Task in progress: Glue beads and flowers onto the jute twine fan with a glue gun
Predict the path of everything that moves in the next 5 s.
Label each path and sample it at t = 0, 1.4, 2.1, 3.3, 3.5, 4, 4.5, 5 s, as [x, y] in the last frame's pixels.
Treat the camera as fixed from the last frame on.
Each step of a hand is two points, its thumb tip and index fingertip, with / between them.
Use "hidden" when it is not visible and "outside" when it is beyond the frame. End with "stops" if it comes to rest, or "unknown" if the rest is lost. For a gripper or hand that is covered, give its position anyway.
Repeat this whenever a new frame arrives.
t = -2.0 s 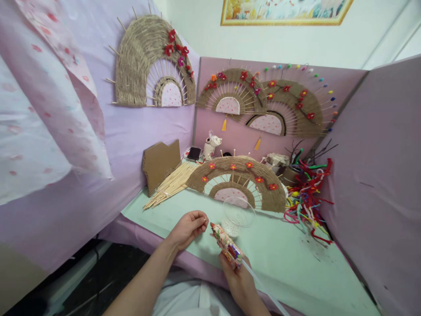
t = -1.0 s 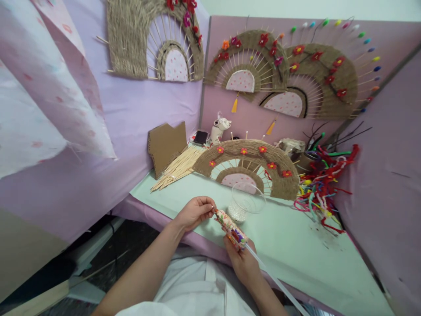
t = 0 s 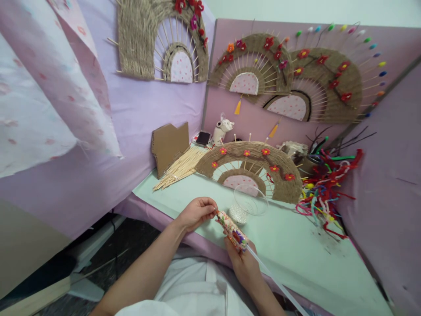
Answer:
floral patterned glue gun: [232, 231] [232, 231] [232, 231] [326, 242] [339, 246] stops
left hand: [217, 208]/[216, 209] [217, 208]/[215, 209] [216, 208]/[216, 209] [188, 161]/[185, 163] [192, 162]/[188, 163] [193, 166]/[190, 166] stops
right hand: [227, 237]/[221, 232] [226, 237]/[222, 233] [226, 237]/[223, 235] [305, 239]/[300, 235] [318, 240]/[313, 240] [318, 239]/[313, 237] stops

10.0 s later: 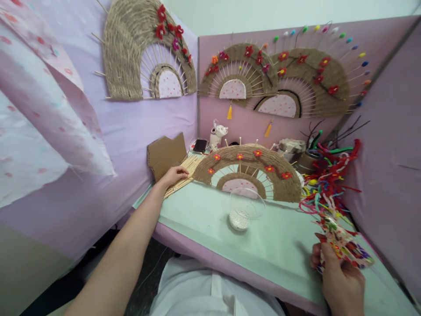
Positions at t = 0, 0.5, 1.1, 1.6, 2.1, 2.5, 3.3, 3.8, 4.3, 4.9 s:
left hand: [190, 176]/[188, 175] [190, 176]/[188, 175] [190, 176]/[189, 175] [190, 176]/[188, 176] [190, 176]/[189, 175] [185, 167]/[185, 166] [179, 169]/[173, 163] [191, 175]/[193, 169] [183, 177]/[181, 169] [183, 177]/[186, 175]
right hand: [322, 239]/[318, 239] [322, 238]/[317, 238] [322, 239]/[317, 240] [321, 239]/[316, 241] [321, 239]/[316, 242] [320, 239]/[317, 243] [321, 240]/[317, 239] [321, 239]/[317, 246] [320, 239]/[320, 249] [321, 240]/[318, 246]

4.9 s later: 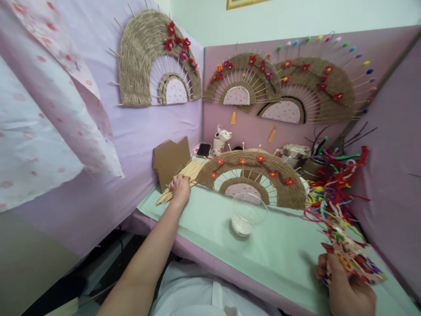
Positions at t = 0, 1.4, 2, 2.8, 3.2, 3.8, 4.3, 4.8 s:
left hand: [187, 180]/[190, 179] [189, 181]/[191, 180] [187, 180]/[190, 176] [187, 181]/[191, 178] [189, 178]/[189, 174] [204, 178]/[203, 177] [208, 172]/[205, 180] [215, 185]/[216, 195]

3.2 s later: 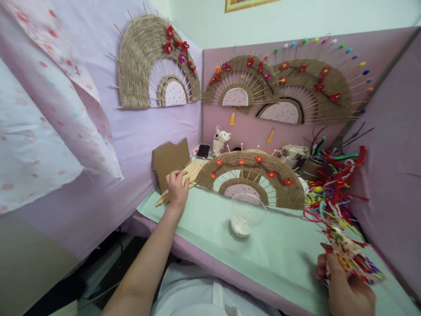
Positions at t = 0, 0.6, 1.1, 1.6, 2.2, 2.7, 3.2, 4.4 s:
left hand: [188, 179]/[188, 175] [202, 180]/[202, 178] [207, 174]/[204, 181] [214, 186]/[215, 196] [209, 185]/[209, 186] [184, 180]/[187, 176] [186, 182]/[190, 180] [187, 182]/[190, 179]

